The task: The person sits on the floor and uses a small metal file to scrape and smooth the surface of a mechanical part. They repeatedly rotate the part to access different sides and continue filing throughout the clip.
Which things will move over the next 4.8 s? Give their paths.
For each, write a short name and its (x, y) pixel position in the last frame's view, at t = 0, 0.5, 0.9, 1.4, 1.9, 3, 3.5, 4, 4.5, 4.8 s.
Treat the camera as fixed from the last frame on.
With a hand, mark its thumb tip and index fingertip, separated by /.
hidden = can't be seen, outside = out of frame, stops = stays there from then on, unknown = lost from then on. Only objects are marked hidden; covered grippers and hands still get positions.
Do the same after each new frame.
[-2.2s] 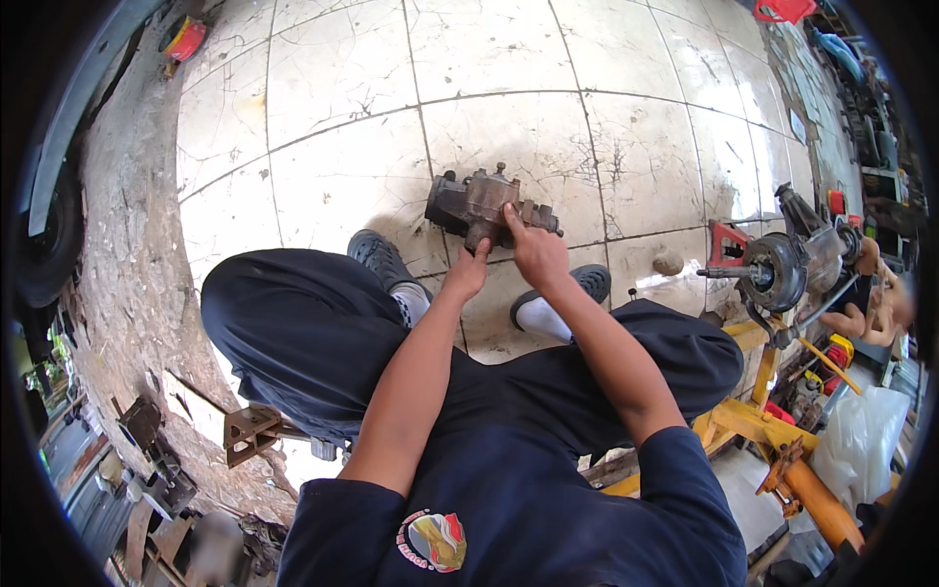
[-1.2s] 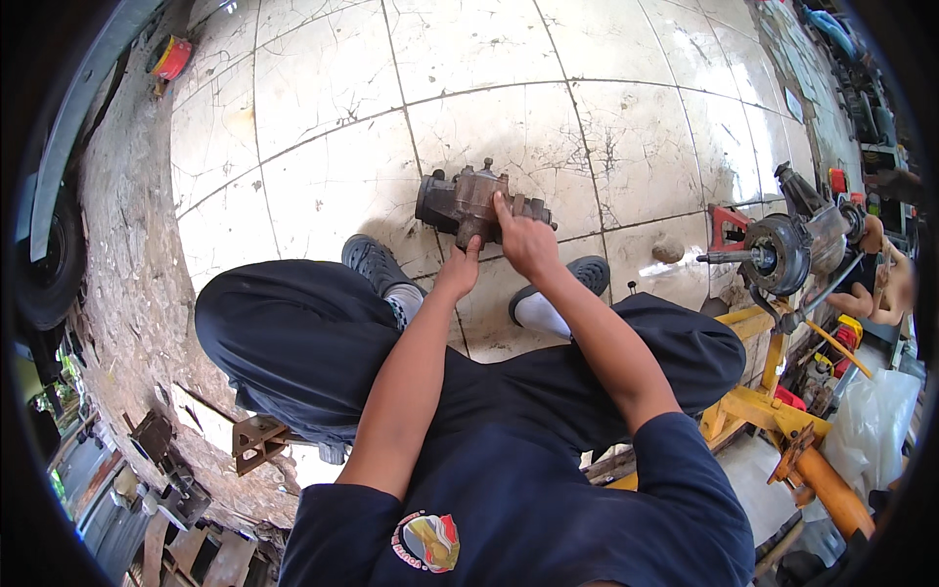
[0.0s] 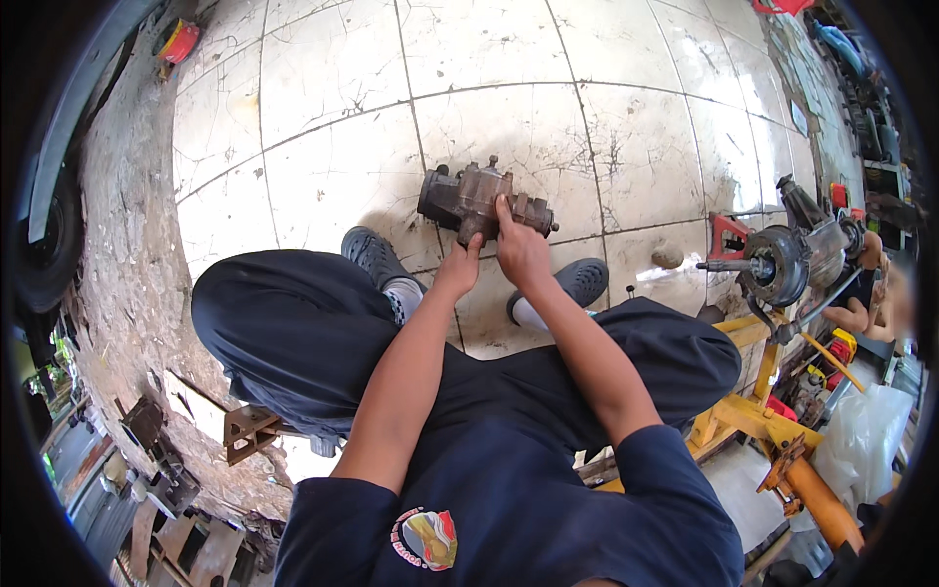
rusty metal gearbox housing: (481, 201) (480, 194) (476, 199) (478, 197) (485, 196) (503, 200) (502, 197) stops
small flat reddish-brown file: (503, 198) (494, 167) (490, 180) (480, 171) (529, 197) (515, 182) (502, 174) (510, 170) (514, 184) (511, 175)
left hand: (479, 227)/(461, 233) (482, 228)/(468, 233) (481, 228)/(467, 234) (482, 228)/(466, 234) (476, 225)/(441, 229) (486, 173)/(477, 171) (483, 171)/(476, 168) (483, 167)/(475, 162) stops
right hand: (505, 228)/(500, 193) (506, 202)/(493, 172) (505, 208)/(492, 175) (501, 207)/(482, 173) (537, 213)/(537, 185) (511, 183)/(528, 189) (504, 177)/(521, 187) stops

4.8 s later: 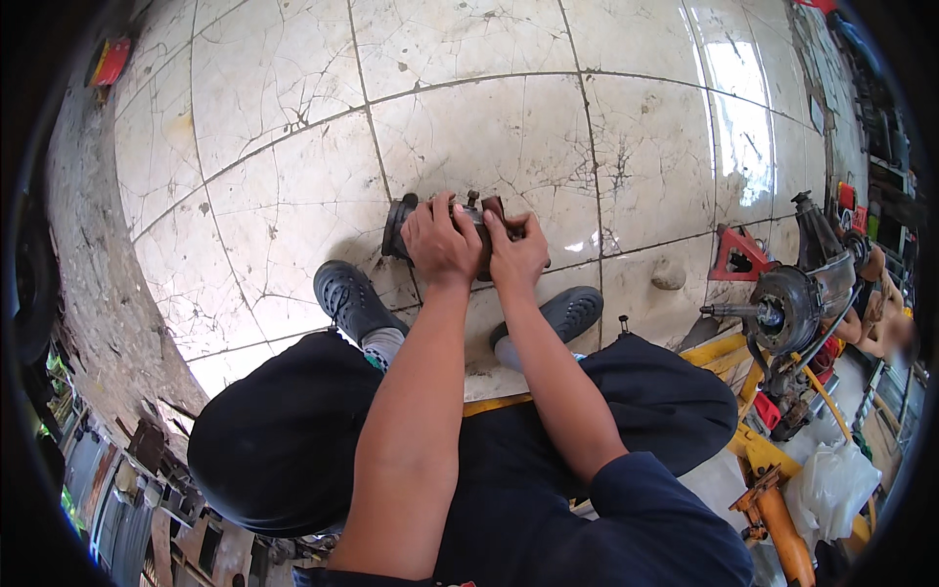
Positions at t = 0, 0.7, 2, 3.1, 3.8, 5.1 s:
right hand: (486, 211)/(502, 224) (484, 207)/(500, 220) (485, 215)/(500, 229) (488, 202)/(501, 204) (489, 209)/(495, 198) (498, 212)/(508, 211)

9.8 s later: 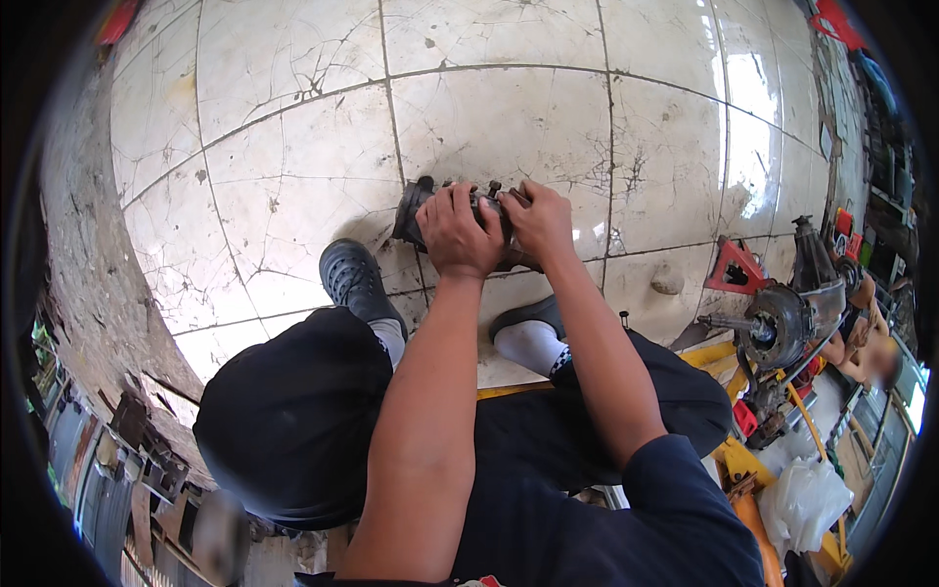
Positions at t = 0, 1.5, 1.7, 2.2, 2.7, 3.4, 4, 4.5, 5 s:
rusty metal gearbox housing: (499, 226) (499, 229) (494, 225) (463, 201) (467, 201) (467, 239) (487, 244) (494, 248) (496, 245)
small flat reddish-brown file: (516, 197) (515, 199) (518, 186) (548, 236) (507, 217) (518, 221) (509, 212) (511, 212) (504, 203)
left hand: (484, 205)/(470, 188) (481, 203)/(469, 190) (476, 186)/(463, 173) (461, 229)/(418, 228) (462, 224)/(431, 215) (444, 238)/(409, 223) (462, 200)/(447, 193) (466, 207)/(456, 203) (469, 202)/(458, 198)
right hand: (504, 201)/(524, 213) (501, 202)/(514, 201) (506, 184)/(515, 184) (552, 220)/(536, 237) (501, 214)/(485, 229) (519, 221)/(511, 230) (502, 212)/(514, 218) (499, 211)/(510, 208) (500, 206)/(508, 198)

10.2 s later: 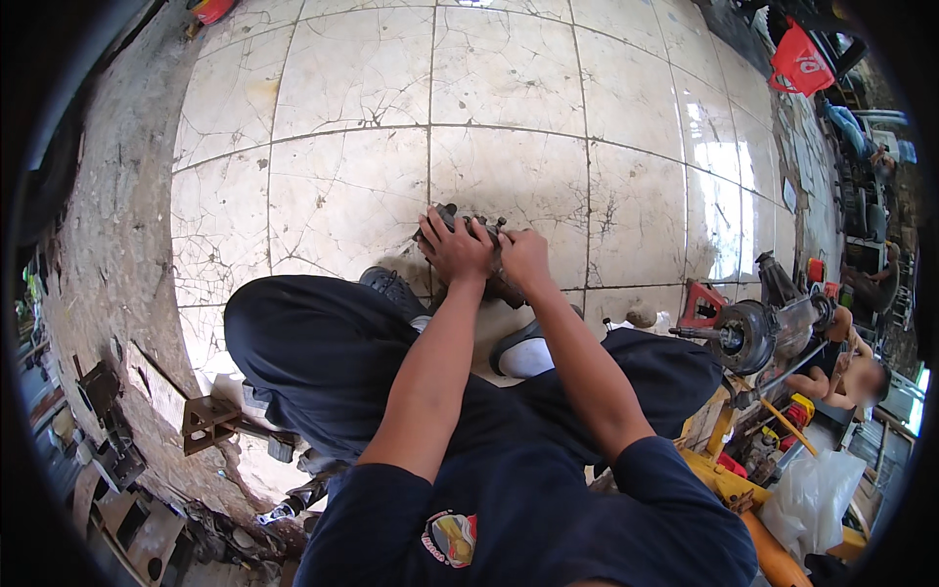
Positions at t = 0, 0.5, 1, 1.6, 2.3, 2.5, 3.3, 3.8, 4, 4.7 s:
rusty metal gearbox housing: (494, 257) (496, 257) (482, 254) (472, 250) (490, 263) stops
small flat reddish-brown file: (503, 236) (507, 235) (552, 260) (549, 247) (492, 281) (495, 284) (491, 281) (493, 278) (495, 281) (500, 266)
left hand: (475, 222)/(460, 220) (476, 221)/(460, 220) (462, 228)/(433, 225) (460, 246)/(429, 251) (477, 220)/(468, 225) stops
right hand: (502, 233)/(504, 232) (502, 233)/(504, 230) (560, 264)/(550, 257) (555, 251)/(546, 240) (495, 278)/(496, 272) (497, 277)/(493, 274) (492, 280)/(493, 274) (492, 281)/(492, 274) (495, 280)/(494, 273) (496, 275)/(498, 271)

